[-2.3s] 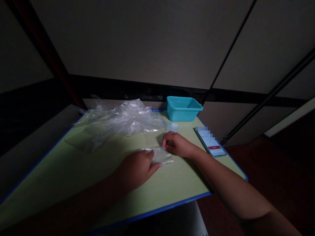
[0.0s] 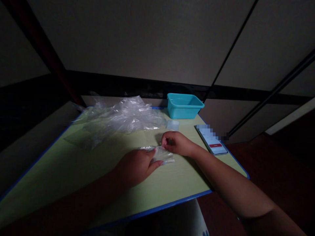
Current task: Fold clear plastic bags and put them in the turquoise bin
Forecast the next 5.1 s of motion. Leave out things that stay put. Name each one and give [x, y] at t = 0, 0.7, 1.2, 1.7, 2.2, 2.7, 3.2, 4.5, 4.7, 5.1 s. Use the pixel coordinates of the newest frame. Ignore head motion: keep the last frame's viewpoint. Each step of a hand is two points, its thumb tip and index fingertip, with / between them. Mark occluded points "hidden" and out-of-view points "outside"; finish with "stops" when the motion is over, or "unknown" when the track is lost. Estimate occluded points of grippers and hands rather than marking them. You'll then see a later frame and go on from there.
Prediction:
left hand: [160, 162]/[157, 154] [160, 162]/[155, 156] [162, 170]/[155, 160] [162, 172]/[153, 156] [160, 171]/[153, 154] [161, 169]/[154, 158] [160, 168]/[158, 151] [159, 169]/[159, 152] [161, 171]/[159, 153] [162, 172]/[159, 152]
right hand: [165, 147]/[165, 147] [164, 147]/[163, 147] [165, 147]/[164, 148] [164, 148]/[162, 148] [166, 151]/[163, 151] [168, 149]/[164, 153] [169, 149]/[166, 153] [161, 138]/[162, 148] [169, 129]/[164, 140] [173, 128]/[164, 142]

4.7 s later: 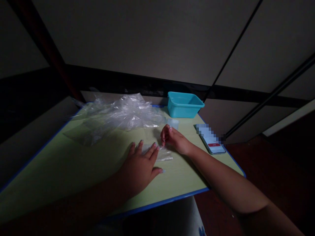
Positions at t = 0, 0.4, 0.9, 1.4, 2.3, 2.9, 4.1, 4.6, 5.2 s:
folded clear plastic bag: [159, 153] [160, 153] [160, 153] [160, 153] [158, 152] [158, 153] [148, 150] stops
left hand: [159, 169]/[158, 150] [161, 170]/[159, 150] [163, 167]/[158, 146] [164, 161]/[161, 142] [162, 160]/[156, 143] [161, 161]/[159, 141] [142, 135]/[137, 140] [147, 145]/[139, 141] [148, 144]/[140, 147]
right hand: [169, 127]/[164, 138] [173, 126]/[164, 140] [173, 127]/[165, 143] [172, 126]/[168, 146] [168, 130]/[167, 148] [169, 129]/[167, 148] [154, 170]/[151, 144] [153, 184]/[152, 149] [153, 185]/[151, 153]

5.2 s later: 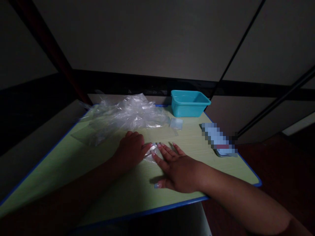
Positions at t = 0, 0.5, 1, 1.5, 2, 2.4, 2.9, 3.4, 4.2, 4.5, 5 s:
folded clear plastic bag: [151, 153] [150, 153] [151, 153] [150, 152] [149, 152] [148, 152] [148, 152] [149, 154] [151, 157] [152, 157] [157, 157]
left hand: [150, 145]/[142, 148] [146, 143]/[146, 137] [144, 141]/[145, 137] [146, 142]/[146, 138] [145, 141]/[146, 136] [145, 142]/[145, 141] [148, 141]/[141, 145] [151, 141]/[143, 147] [158, 149]/[149, 154] [158, 150]/[152, 150] [161, 175]/[161, 140]
right hand: [154, 188]/[153, 155] [155, 191]/[151, 157] [158, 187]/[146, 167] [160, 187]/[149, 159] [160, 183]/[151, 167] [159, 179]/[152, 166] [160, 178]/[153, 164] [158, 180]/[152, 164] [158, 188]/[147, 162] [159, 190]/[148, 164] [160, 190]/[151, 170]

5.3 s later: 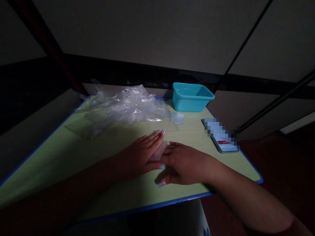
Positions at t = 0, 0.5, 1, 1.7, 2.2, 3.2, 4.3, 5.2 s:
right hand: [162, 187]/[149, 163] [164, 142]/[170, 150] [164, 153]/[166, 156] [172, 144]/[175, 147] [170, 150]/[173, 154] [169, 147]/[169, 148] [167, 145]/[171, 147] [171, 123]/[171, 153]

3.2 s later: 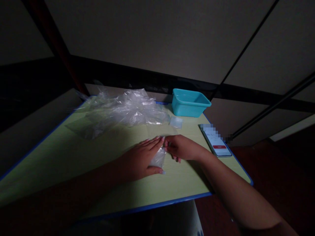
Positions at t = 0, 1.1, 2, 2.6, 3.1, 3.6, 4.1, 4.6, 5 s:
left hand: [161, 172]/[164, 141] [161, 165]/[153, 158] [170, 173]/[157, 156] unknown
right hand: [168, 150]/[168, 151] [166, 148]/[170, 150] [172, 127]/[170, 155] [174, 135]/[172, 169] [172, 137]/[171, 170] [158, 167]/[170, 175] [154, 191]/[160, 180] [169, 183]/[156, 163] [171, 176]/[159, 165]

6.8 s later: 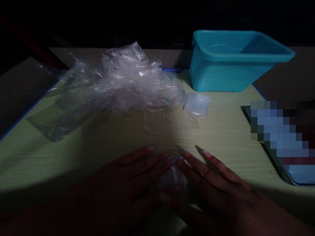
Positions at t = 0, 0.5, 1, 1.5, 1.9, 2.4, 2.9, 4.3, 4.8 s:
folded clear plastic bag: [173, 180] [169, 164] [174, 165] [175, 165] [176, 164] [173, 165] stops
left hand: [152, 214]/[175, 197] [156, 221]/[181, 177] [153, 218]/[169, 171] outside/[172, 180] [156, 224]/[169, 177] [158, 229]/[168, 178] [157, 227]/[170, 177] [159, 230]/[166, 177] outside/[168, 177]
right hand: [193, 222]/[168, 202] [191, 224]/[174, 167] [193, 219]/[169, 180] [194, 217]/[169, 186] [193, 216]/[168, 186] [194, 233]/[171, 183] [197, 227]/[177, 179] [193, 226]/[172, 182] [193, 218]/[172, 186]

